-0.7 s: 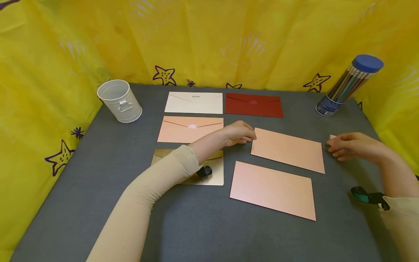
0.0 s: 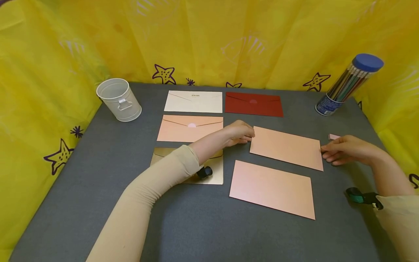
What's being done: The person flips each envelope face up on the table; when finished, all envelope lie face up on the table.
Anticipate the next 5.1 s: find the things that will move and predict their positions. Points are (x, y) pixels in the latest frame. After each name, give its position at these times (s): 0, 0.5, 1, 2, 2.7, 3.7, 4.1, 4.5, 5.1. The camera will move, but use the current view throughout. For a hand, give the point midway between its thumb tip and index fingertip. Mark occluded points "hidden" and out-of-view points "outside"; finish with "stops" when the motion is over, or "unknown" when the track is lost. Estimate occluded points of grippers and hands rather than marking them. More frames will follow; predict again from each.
peach envelope: (286, 148) (285, 142) (280, 128) (277, 112) (269, 120) (260, 129) stops
left hand: (254, 134) (249, 131) (243, 120) (237, 107) (232, 118) (226, 126) (226, 125) (226, 128) (246, 141)
right hand: (321, 150) (320, 143) (312, 131) (315, 118) (306, 121) (293, 127) (292, 128) (290, 128) (292, 134)

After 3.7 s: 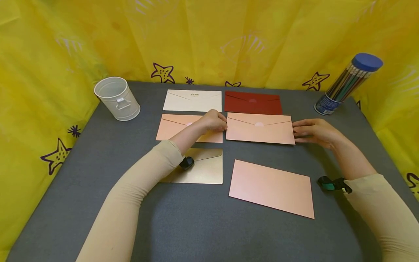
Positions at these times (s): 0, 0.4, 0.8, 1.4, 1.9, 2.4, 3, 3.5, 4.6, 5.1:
pink envelope: (272, 188) (272, 188) (272, 188) (272, 188) (272, 188) (272, 188) (271, 185) (273, 168) (269, 125) (274, 120)
left hand: (226, 125) (225, 124) (225, 127) (246, 140) (249, 166) (242, 169) (240, 169) (242, 149) (229, 123) (230, 120)
right hand: (293, 127) (291, 127) (290, 128) (292, 134) (279, 159) (277, 164) (283, 172) (291, 161) (308, 134) (310, 129)

